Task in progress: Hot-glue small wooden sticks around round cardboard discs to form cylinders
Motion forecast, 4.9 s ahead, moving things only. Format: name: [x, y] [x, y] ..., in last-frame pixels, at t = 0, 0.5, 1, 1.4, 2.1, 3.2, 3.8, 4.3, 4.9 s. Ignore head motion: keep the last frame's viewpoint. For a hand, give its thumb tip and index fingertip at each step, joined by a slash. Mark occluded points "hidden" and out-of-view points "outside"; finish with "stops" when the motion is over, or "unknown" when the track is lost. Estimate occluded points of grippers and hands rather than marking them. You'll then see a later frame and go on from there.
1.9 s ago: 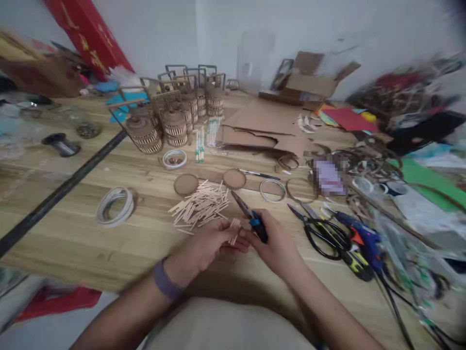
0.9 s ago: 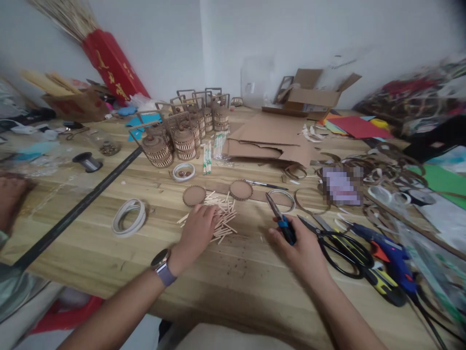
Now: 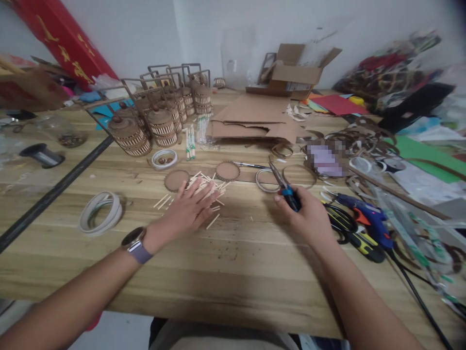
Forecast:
blue-handled snips: [285, 189] [281, 192] [275, 195] [277, 191] [259, 154] [268, 157] stops
blue hot glue gun: [369, 215] [369, 215] [369, 215] [369, 215] [369, 215] [372, 215] [426, 203] outside [297, 199]
pile of small wooden sticks: [204, 194] [204, 195] [208, 193] [211, 197] [219, 214] [226, 210] [222, 209] [221, 210] [232, 200]
left hand: [211, 209]/[220, 192] [196, 226]/[194, 198] [217, 215]/[213, 188] [218, 203]/[217, 184] [215, 193]/[207, 176] [220, 224]/[222, 197] [217, 257]/[219, 218] [231, 243]/[226, 210] [252, 226]/[241, 196]
right hand: [275, 196]/[279, 194] [272, 198]/[274, 196] [267, 201]/[270, 195] [272, 196]/[274, 191] [259, 160]/[262, 156] [372, 228]/[374, 236] [430, 218]/[423, 220] [449, 262]/[457, 267] [285, 211]/[285, 212]

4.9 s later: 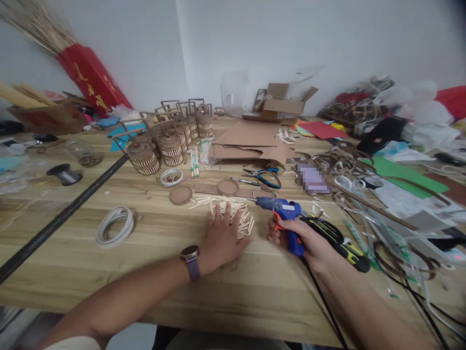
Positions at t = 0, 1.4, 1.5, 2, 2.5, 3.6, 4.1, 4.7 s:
blue hot glue gun: [285, 212] [285, 204] [284, 205] [281, 209] [278, 209] [277, 211] [283, 210] [272, 212]
round cardboard disc: [228, 187] [223, 288] [229, 273] [230, 244] [229, 240] [224, 236] stops
left hand: [250, 238]/[239, 210] [224, 317]/[239, 274] [231, 301]/[242, 263] [221, 259]/[239, 239] [230, 257]/[238, 227] [226, 254]/[234, 223] [225, 250]/[229, 219] [228, 247]/[230, 221]
right hand: [275, 222]/[276, 223] [280, 211]/[279, 213] [278, 212]/[277, 213] [273, 217]/[270, 215] [271, 217]/[268, 216] [266, 219]/[266, 219] [273, 218]/[275, 218] [268, 222]/[265, 221]

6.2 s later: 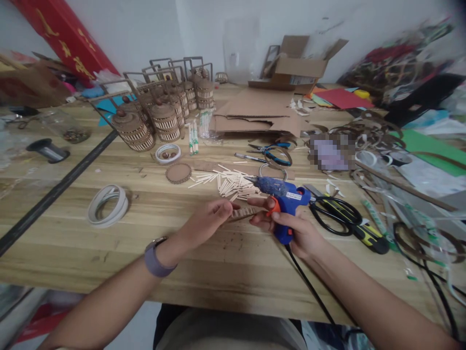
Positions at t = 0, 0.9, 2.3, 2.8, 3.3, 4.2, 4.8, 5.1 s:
blue hot glue gun: [285, 196] [285, 206] [276, 224] [272, 224] [275, 227] [276, 226] [285, 212] [284, 224]
round cardboard disc: [244, 211] [225, 207] [220, 206] [221, 207] [221, 208] [221, 208] [218, 204] [223, 209]
left hand: [234, 203]/[240, 212] [231, 220]/[233, 193] [223, 218]/[226, 194] [224, 218]/[226, 195] [223, 219]/[225, 195] [224, 219]/[225, 196] [221, 215]/[223, 192] [226, 221]/[229, 196]
right hand: [271, 214]/[271, 209] [278, 216]/[276, 217] [265, 237]/[266, 243] [261, 237]/[269, 245] [264, 234]/[262, 239] [265, 235]/[263, 239] [275, 218]/[277, 227] [284, 229]/[291, 246]

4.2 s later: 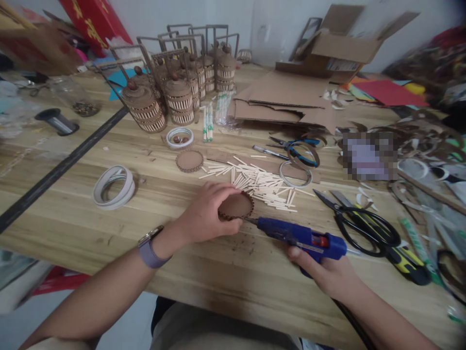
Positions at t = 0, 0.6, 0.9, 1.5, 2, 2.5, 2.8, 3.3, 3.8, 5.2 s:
blue hot glue gun: [304, 240] [320, 226] [314, 238] [314, 236] [314, 236] [314, 236] [314, 236] [314, 236] [314, 236] [305, 238]
round cardboard disc: [236, 206] [232, 202] [238, 208] [242, 218] stops
small wooden stick: hidden hidden hidden hidden [266, 218] [252, 235] [250, 235] [249, 234] [248, 234] [248, 231]
left hand: [238, 220]/[241, 193] [235, 215]/[240, 189] [240, 222]/[245, 194] [240, 237]/[252, 204] [242, 242]/[255, 203] [244, 247]/[253, 202] [243, 245]/[253, 202] [244, 245]/[251, 202] [244, 242]/[253, 203] [246, 233]/[251, 203]
right hand: [285, 245]/[280, 247] [302, 228]/[298, 237] [310, 242]/[313, 260] [289, 201]/[287, 207] [269, 227]/[263, 222] [257, 235]/[254, 239] [256, 236]/[254, 240] [252, 235]/[255, 241] [251, 235]/[254, 242] [320, 260]/[320, 254]

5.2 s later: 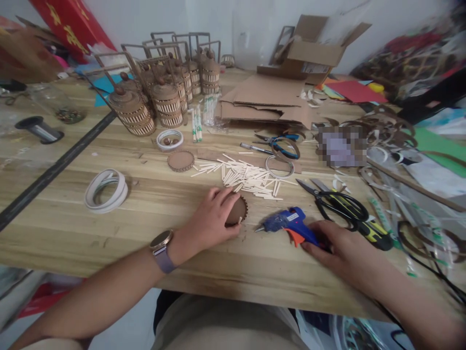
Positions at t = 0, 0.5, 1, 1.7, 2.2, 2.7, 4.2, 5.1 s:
blue hot glue gun: [291, 222] [306, 215] [290, 230] [285, 232] [285, 233] [284, 235] [296, 232] [296, 232]
right hand: [304, 239]/[304, 235] [289, 231]/[288, 232] [278, 238]/[277, 237] [275, 239]/[279, 242] [276, 238]/[280, 246] [276, 239]/[281, 245] [299, 211]/[318, 222] [266, 205]/[257, 210]

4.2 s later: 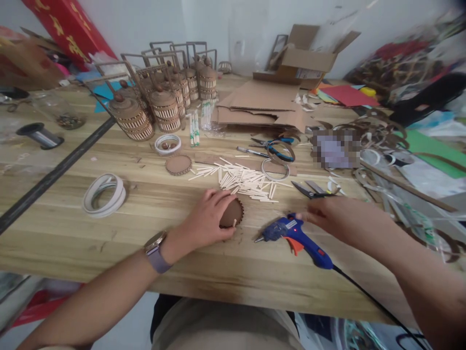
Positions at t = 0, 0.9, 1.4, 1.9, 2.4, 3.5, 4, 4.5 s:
blue hot glue gun: [290, 230] [290, 230] [290, 230] [290, 230] [290, 230] hidden [288, 228] [290, 220]
small wooden stick: hidden [251, 208] [241, 223] [239, 223] [238, 224] [238, 223] [238, 223] [234, 224]
right hand: [293, 213]/[312, 224] [260, 207]/[252, 212] [249, 222]/[240, 220] [242, 221]/[235, 222] [242, 222]/[234, 228] [249, 219]/[240, 209] [303, 245]/[300, 239] [278, 236]/[279, 237]

